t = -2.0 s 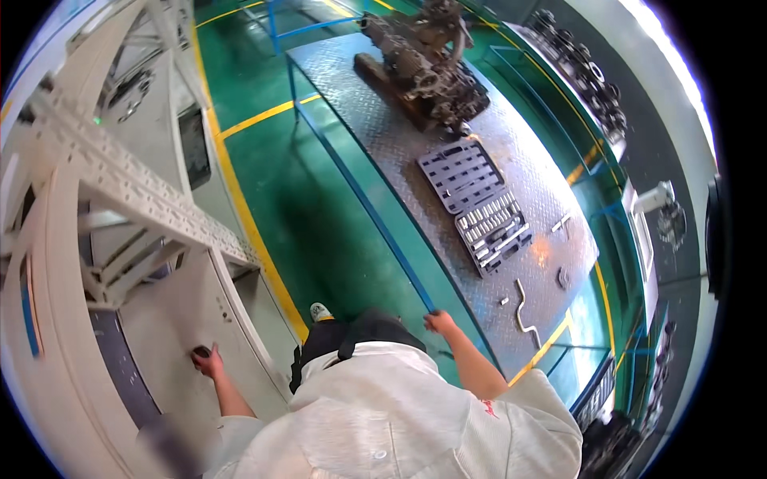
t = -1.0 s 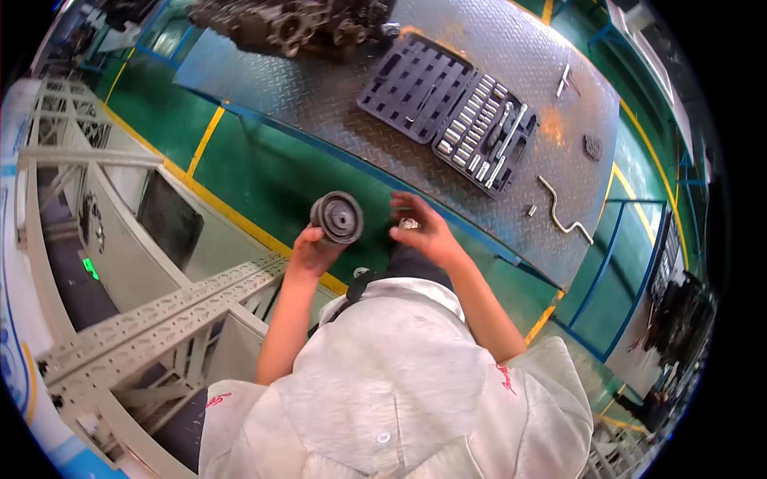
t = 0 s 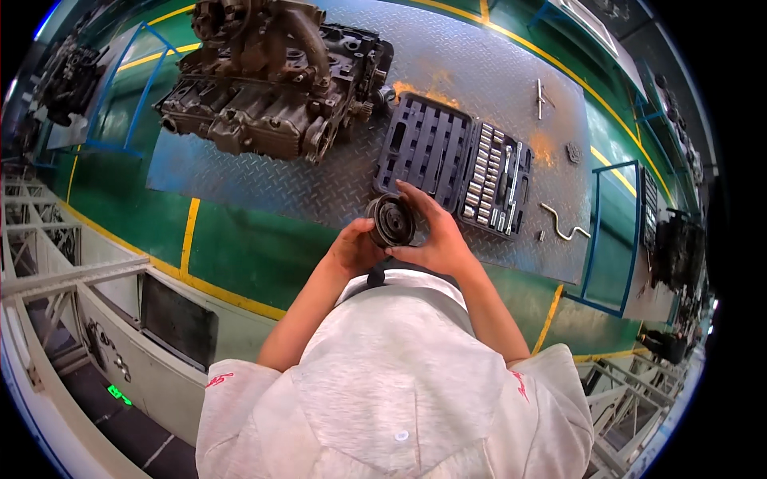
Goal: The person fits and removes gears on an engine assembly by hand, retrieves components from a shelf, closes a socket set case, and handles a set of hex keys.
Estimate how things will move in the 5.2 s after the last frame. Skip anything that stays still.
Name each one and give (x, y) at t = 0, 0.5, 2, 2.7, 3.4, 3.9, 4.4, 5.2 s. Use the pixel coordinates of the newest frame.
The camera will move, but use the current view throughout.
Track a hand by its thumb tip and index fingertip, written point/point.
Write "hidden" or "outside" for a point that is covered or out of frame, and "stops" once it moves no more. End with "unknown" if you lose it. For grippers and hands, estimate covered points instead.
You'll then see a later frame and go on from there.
small round metal idler pulley: (392, 222) (382, 184) (384, 66) (382, 60) (395, 49) (379, 67) (375, 69) (373, 64)
left hand: (370, 223)/(397, 210) (357, 180)/(370, 181) (306, 119)/(281, 106) (308, 125)/(280, 110) (307, 128)/(279, 110) (309, 132)/(280, 114) (309, 131)/(283, 113) (303, 133)/(294, 107)
right hand: (396, 251)/(404, 185) (381, 209)/(391, 157) (374, 72)/(384, 67) (372, 72)/(390, 59) (383, 58)/(401, 47) (366, 74)/(391, 71) (365, 73)/(383, 73) (365, 72)/(382, 63)

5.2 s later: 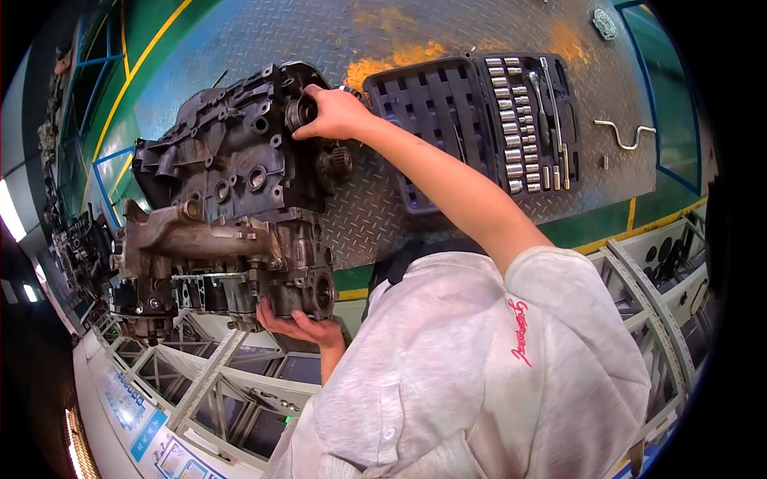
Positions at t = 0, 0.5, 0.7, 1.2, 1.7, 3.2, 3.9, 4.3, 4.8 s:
small round metal idler pulley: (301, 113) (346, 121) (323, 134) (325, 131) (390, 115) (477, 158) stops
right hand: (301, 137)/(311, 89) (339, 143)/(349, 104) (319, 151)/(337, 116) (318, 151)/(335, 117) (381, 131)/(390, 105) (519, 239)/(523, 235) (592, 338)/(593, 341) (631, 336)/(630, 347) (629, 326)/(633, 336)

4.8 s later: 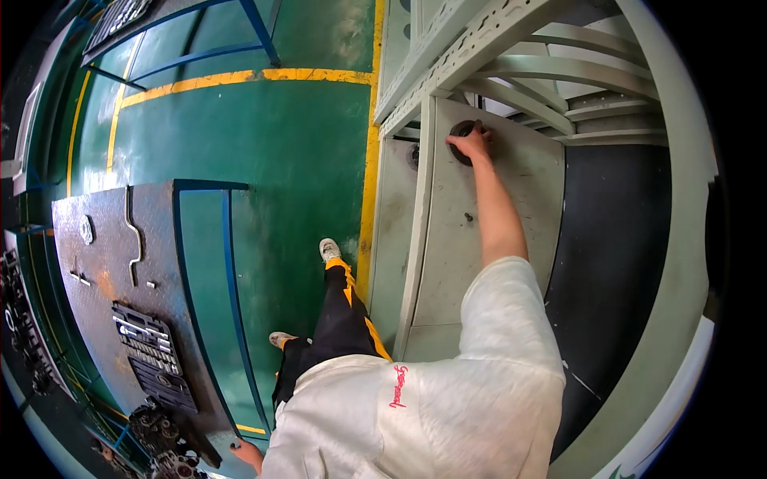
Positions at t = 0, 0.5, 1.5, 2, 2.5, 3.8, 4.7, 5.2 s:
large helical gear with brass bore: (466, 141) (464, 160) (174, 434) (150, 421) (145, 412) (245, 379) (349, 384) (341, 378)
left hand: (236, 437)/(232, 445) (254, 416)/(244, 415) (208, 466)/(205, 464) outside outside outside (177, 478)/outside (177, 478)/outside
right hand: (448, 141)/(480, 120) (446, 156)/(477, 136) (153, 425)/(166, 433) (135, 412)/(143, 421) (133, 406)/(140, 414) (232, 367)/(237, 375) (346, 378)/(343, 374) (338, 374)/(335, 375)

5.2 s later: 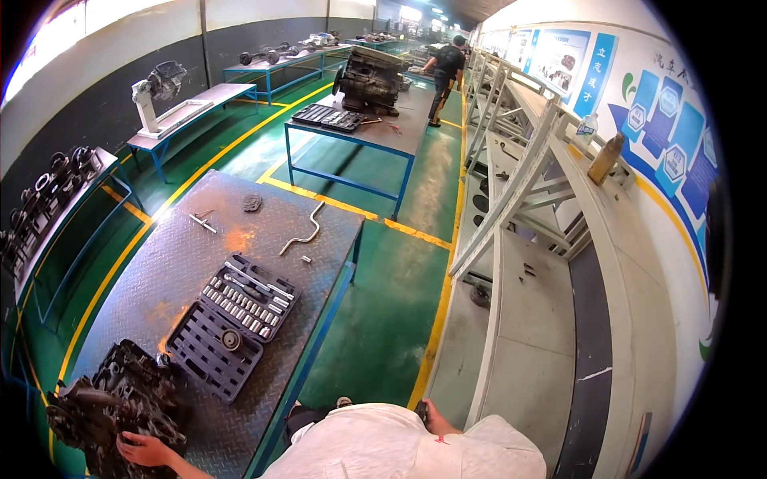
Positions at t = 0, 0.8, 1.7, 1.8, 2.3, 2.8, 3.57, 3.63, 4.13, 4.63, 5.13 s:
large helical gear with brass bore: (422, 412) (429, 417) (436, 345) (447, 319) (501, 237) (517, 242) (525, 272) (527, 273) (555, 306) (564, 317) (528, 305)
right hand: (423, 402)/(413, 413) (422, 434)/(426, 409) (462, 339)/(436, 330) (477, 316)/(444, 303) (546, 248)/(519, 211) (561, 263)/(541, 214) (563, 295)/(553, 251) (564, 299)/(556, 254) (580, 352)/(589, 291) (588, 371)/(603, 297) (564, 351)/(565, 273)

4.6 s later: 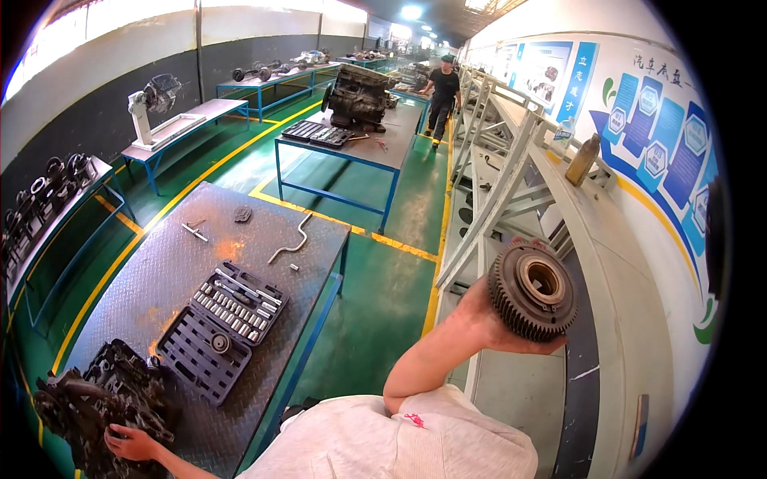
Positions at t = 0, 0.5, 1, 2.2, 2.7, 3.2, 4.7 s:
large helical gear with brass bore: (533, 291) (496, 282) (488, 303) (474, 286) (465, 285) (458, 281) (422, 276)
right hand: (565, 342)/(571, 270) (538, 325)/(529, 249) (522, 354)/(529, 274) (517, 319)/(504, 259) (510, 309)/(492, 257) (504, 305)/(482, 252) (479, 280)/(452, 246)

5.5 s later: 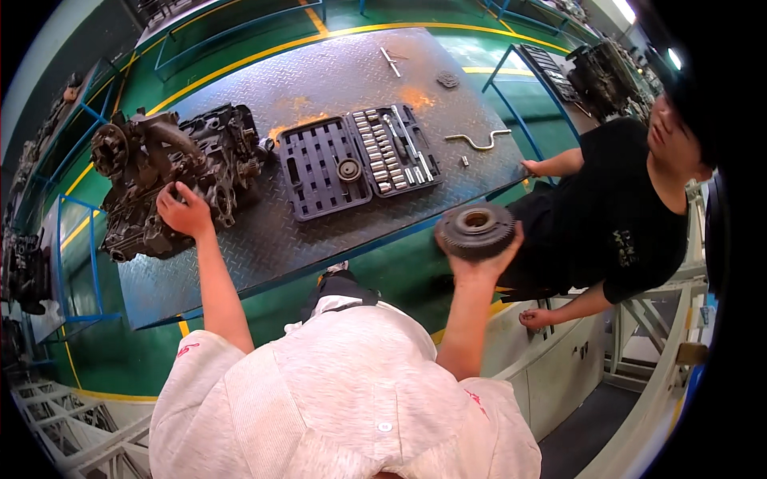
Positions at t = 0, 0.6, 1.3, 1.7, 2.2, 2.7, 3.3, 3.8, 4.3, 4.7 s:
large helical gear with brass bore: (477, 230) (383, 242) (330, 208) (408, 256) (483, 348) (422, 400) hidden hidden hidden hidden
left hand: (178, 182)/(172, 184) (180, 182)/(174, 184) (341, 228)/(330, 182) (401, 279)/(421, 239) (464, 314)/(479, 288) (554, 385)/(570, 362) (553, 375)/(568, 359) (428, 283)/(416, 276) (344, 269)/(341, 267) (368, 258)/(361, 262)
right hand: (518, 225)/(487, 206) (408, 213)/(388, 227) (338, 187)/(325, 196) (426, 242)/(408, 242) (505, 347)/(492, 341) (417, 396)/(436, 400) (390, 396)/(407, 395) stops

